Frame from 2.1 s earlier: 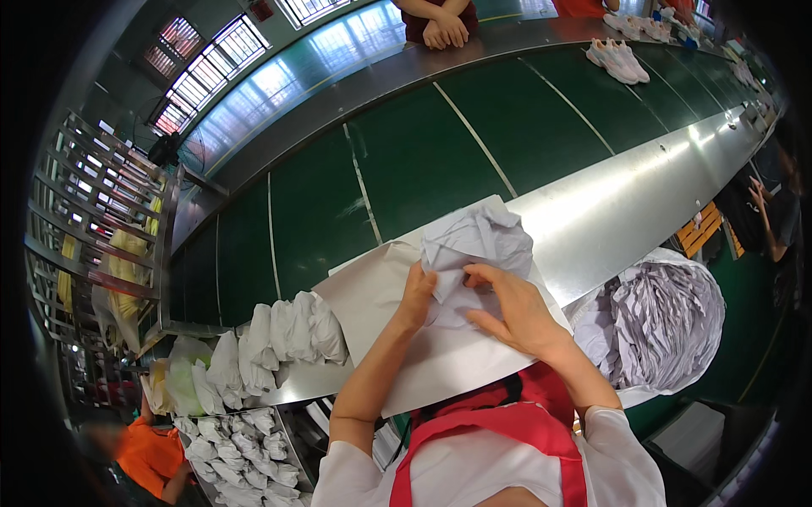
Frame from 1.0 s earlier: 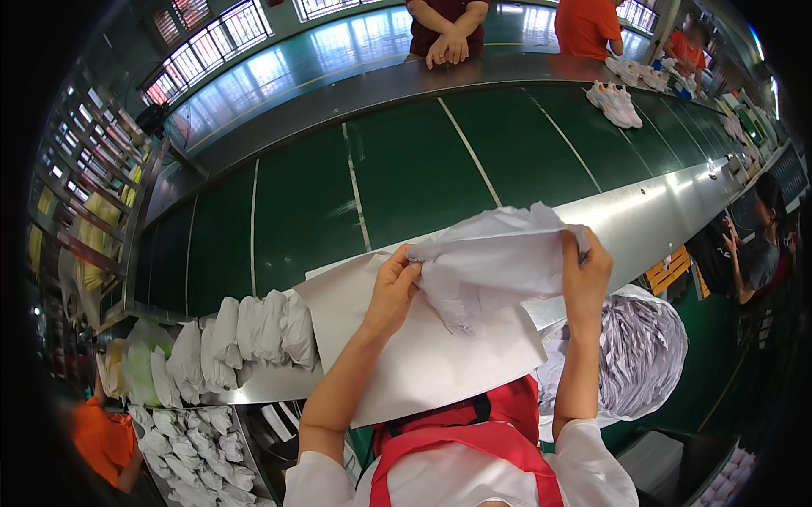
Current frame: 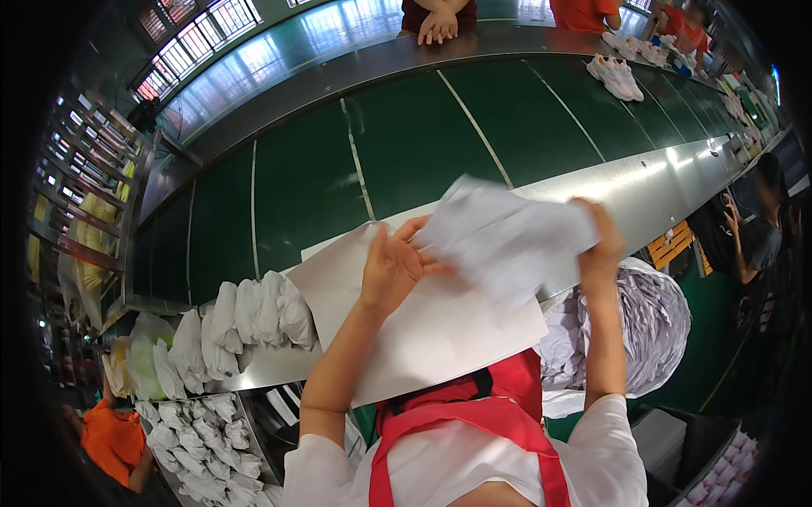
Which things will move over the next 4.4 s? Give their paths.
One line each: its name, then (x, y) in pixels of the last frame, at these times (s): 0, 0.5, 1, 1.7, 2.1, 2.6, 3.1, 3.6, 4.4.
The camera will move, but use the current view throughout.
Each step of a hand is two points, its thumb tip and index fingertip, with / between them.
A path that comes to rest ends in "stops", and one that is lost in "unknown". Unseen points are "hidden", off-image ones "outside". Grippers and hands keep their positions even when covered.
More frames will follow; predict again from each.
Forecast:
crumpled lavender tissue paper: (507, 238) (551, 189) (454, 287) (451, 286) (452, 296) (456, 303) (452, 302) (447, 299) (405, 254)
white wrapping paper sheet: (431, 330) (440, 333) (521, 367) (509, 338) (514, 341) (515, 348) (516, 346) (521, 344) (472, 358)
crumpled lavender tissue paper: hidden hidden hidden (544, 336) (561, 332) (562, 333) (562, 333) (565, 328) (497, 302)
left hand: (408, 237)/(443, 221) (477, 312)/(466, 304) (502, 377)/(474, 346) (452, 296)/(428, 291) (463, 309)/(440, 301) (461, 312)/(448, 305) (459, 312)/(446, 302) (458, 316)/(448, 306) (500, 328)/(481, 311)
right hand: (588, 224)/(584, 200) (586, 201)/(584, 190) (512, 352)/(499, 346) (555, 347)/(565, 350) (565, 346)/(574, 338) (535, 345)/(557, 340) (576, 361)/(591, 362) (554, 338)/(562, 331) (489, 320)/(478, 307)

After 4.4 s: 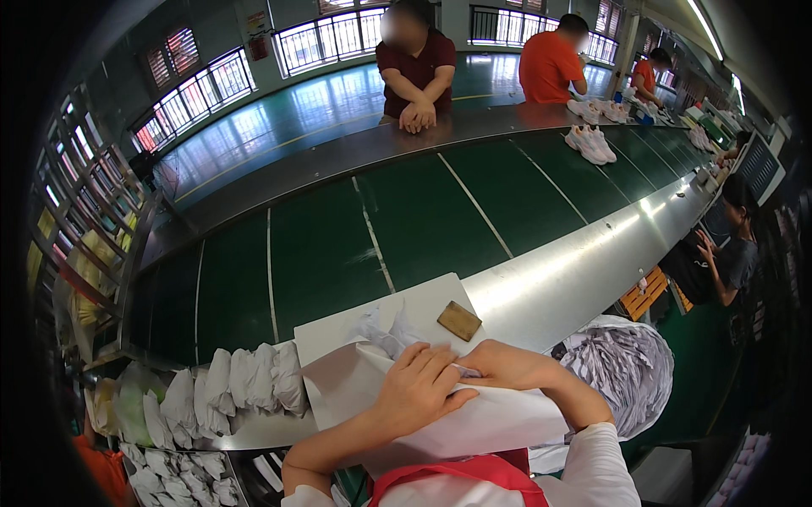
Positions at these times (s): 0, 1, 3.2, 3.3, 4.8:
white wrapping paper sheet: (444, 416) (434, 409) (455, 328) (452, 330) (580, 272)
left hand: (471, 392)/(452, 379) (407, 336)/(389, 289) (438, 337)/(417, 324) (438, 336)/(421, 325) (433, 338)/(434, 338)
right hand: (461, 387)/(451, 377) (416, 398)/(406, 337) (438, 371)/(458, 311) (432, 378)/(451, 317) (522, 300)/(533, 278)

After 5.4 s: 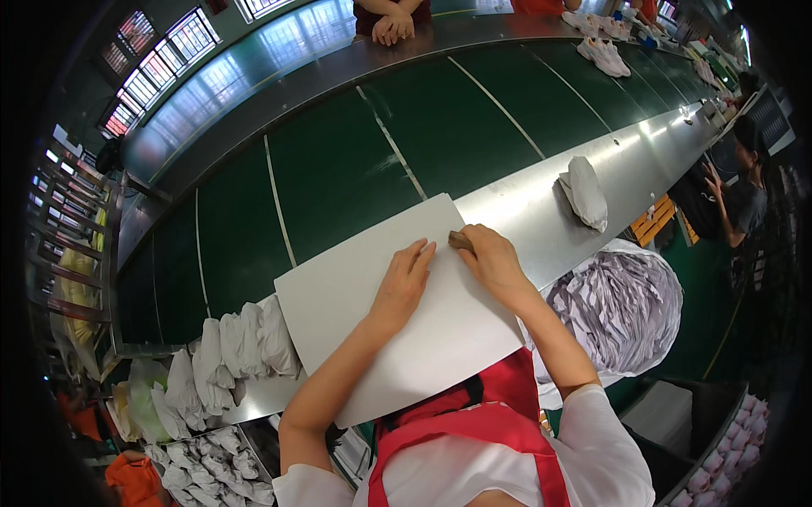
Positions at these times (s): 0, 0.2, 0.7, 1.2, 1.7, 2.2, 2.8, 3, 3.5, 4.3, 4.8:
small brown block: (459, 240) (453, 262) (462, 256) stops
white wrapping paper sheet: (400, 311) (410, 317) (425, 323) (439, 326) (394, 347) (394, 347) (394, 347) (394, 347) (393, 336) (470, 342) (422, 275)
crumpled lavender tissue paper: hidden hidden (572, 339) (551, 337) (459, 245) (427, 233) (397, 222) (405, 205) (460, 154) (474, 214) (481, 247)
left hand: (425, 273)/(432, 256) (414, 270)/(421, 264) (401, 278)/(401, 279) (406, 275)/(404, 280) (426, 288)/(413, 231) (357, 236)/(372, 234) (324, 238)/(335, 235) (367, 247)/(355, 228) (399, 273)/(412, 259) (417, 273)/(404, 266) (323, 214)/(343, 227)
right hand: (459, 255)/(462, 242) (453, 272)/(456, 259) (553, 301)/(548, 301) (563, 345)/(570, 339) (483, 277)/(500, 227) (477, 222)/(485, 164) (453, 200)/(457, 194) (464, 185)/(462, 175) (515, 181)/(508, 162) (507, 290)/(489, 272) (551, 253)/(544, 235)

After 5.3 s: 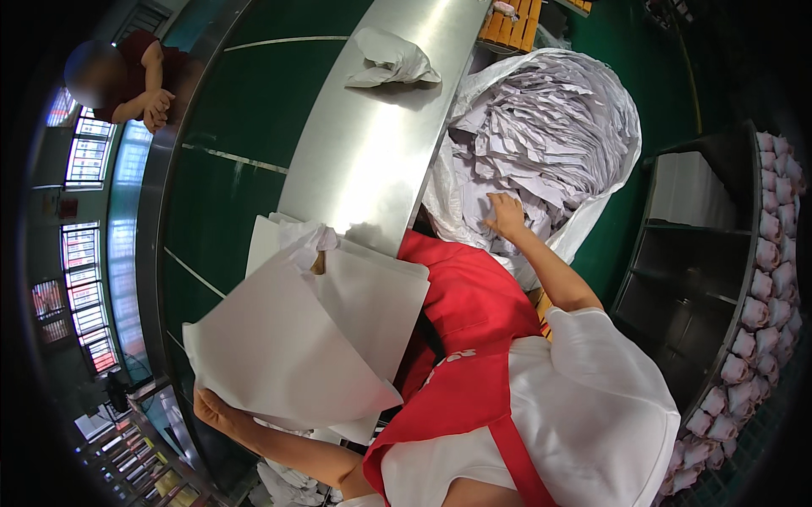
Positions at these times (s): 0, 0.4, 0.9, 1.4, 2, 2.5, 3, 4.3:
white wrapping paper sheet: (292, 349) (319, 348) (351, 406) (362, 470) (207, 496) outside (212, 409) (228, 439)
crumpled lavender tissue paper: (311, 245) (342, 258) (378, 313) (339, 415) hidden hidden hidden hidden
crumpled lavender tissue paper: (492, 203) (494, 205) (515, 188) (360, 199) (155, 356) hidden hidden hidden
left hand: (198, 387)/(210, 374) (222, 387)/(221, 363) (298, 425)/(281, 401) (339, 448)/(302, 427) (197, 387)/(190, 395) (205, 436)/(171, 378) (306, 364)/(271, 334) (258, 390)/(247, 326)
right hand: (487, 216)/(490, 197) (505, 213)/(502, 208) (525, 187)/(523, 183) (379, 238)/(368, 203) (222, 172)/(206, 132) (302, 423)/(245, 380) (265, 373)/(232, 320) (290, 386)/(252, 345)

